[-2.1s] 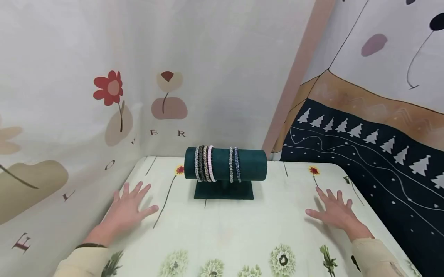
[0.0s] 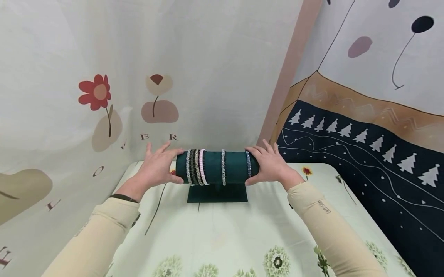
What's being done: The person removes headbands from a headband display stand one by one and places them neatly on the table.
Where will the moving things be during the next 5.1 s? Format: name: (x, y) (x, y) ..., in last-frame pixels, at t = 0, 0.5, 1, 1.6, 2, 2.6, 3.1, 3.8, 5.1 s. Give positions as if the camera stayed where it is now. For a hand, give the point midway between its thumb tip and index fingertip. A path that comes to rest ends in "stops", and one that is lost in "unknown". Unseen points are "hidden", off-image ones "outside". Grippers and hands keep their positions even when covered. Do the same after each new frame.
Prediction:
blue beaded headband: (249, 165) (252, 166) (271, 170) (279, 187) (267, 196) stops
silver rhinestone headband: (223, 167) (223, 167) (223, 167) (223, 167) (223, 167) (223, 167) (223, 167) (224, 167) (250, 167)
right hand: (239, 165) (241, 165) (261, 167) (273, 187) (260, 192) (271, 174) (231, 149) (217, 165) (240, 165)

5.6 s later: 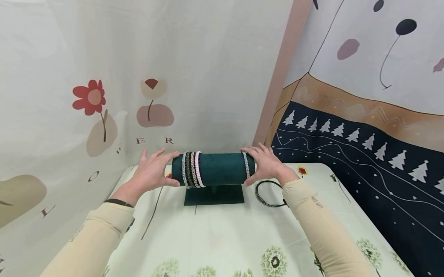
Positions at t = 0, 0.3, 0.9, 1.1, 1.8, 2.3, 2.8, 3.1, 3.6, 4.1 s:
silver rhinestone headband: (247, 166) (255, 164) (290, 170) (302, 183) (295, 194) (303, 201) stops
pink headband: (198, 169) (198, 169) (198, 169) (198, 169) (198, 169) (198, 169) (198, 169) (198, 169) (197, 170) (207, 169)
right hand: (236, 166) (244, 165) (283, 169) (296, 184) (292, 195) (286, 177) (258, 146) (207, 157) (189, 169) (198, 167)

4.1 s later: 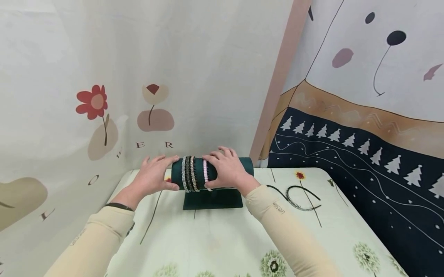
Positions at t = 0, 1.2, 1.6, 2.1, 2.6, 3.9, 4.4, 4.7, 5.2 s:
pink headband: (206, 172) (228, 172) (233, 171) (238, 172) (238, 171) (247, 171) (255, 170) (256, 172) (314, 180)
right hand: (197, 171) (219, 170) (225, 170) (229, 170) (229, 171) (236, 171) (241, 171) (246, 173) (307, 181)

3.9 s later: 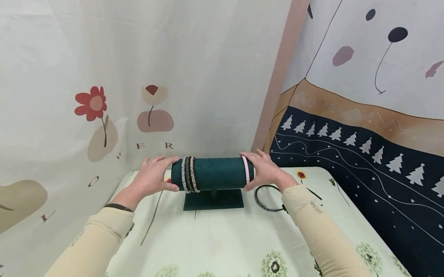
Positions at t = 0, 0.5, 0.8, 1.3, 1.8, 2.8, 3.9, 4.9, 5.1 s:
pink headband: (247, 171) (255, 170) (256, 173) (314, 180) (322, 191) (319, 189) (324, 194) stops
right hand: (236, 171) (242, 171) (246, 173) (308, 181) (324, 190) (321, 200) (206, 160) (187, 171) (193, 171)

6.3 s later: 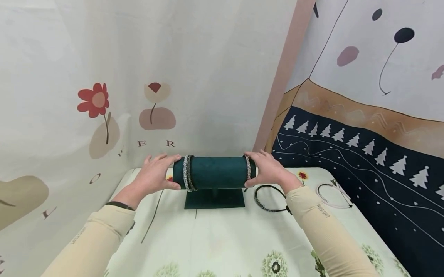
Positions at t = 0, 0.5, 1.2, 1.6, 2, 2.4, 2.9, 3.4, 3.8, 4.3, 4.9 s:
gold beaded headband: (248, 169) (248, 170) (253, 170) (261, 171) (262, 178) (281, 192) (269, 232) stops
right hand: (239, 169) (239, 170) (241, 169) (247, 168) (251, 174) (273, 193) (268, 234) (264, 237) (254, 219) (264, 167) (185, 169)

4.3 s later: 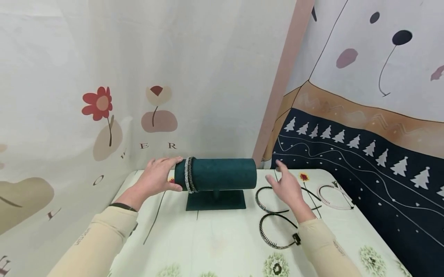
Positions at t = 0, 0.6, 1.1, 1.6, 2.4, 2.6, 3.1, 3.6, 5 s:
black beaded headband: (191, 175) (191, 175) (191, 174) (193, 174) (225, 171) (233, 171) (246, 170) (249, 171) (254, 171)
right hand: (264, 169) (186, 170) (184, 171) (184, 173) (213, 169) (221, 169) (235, 168) (240, 171) (243, 172)

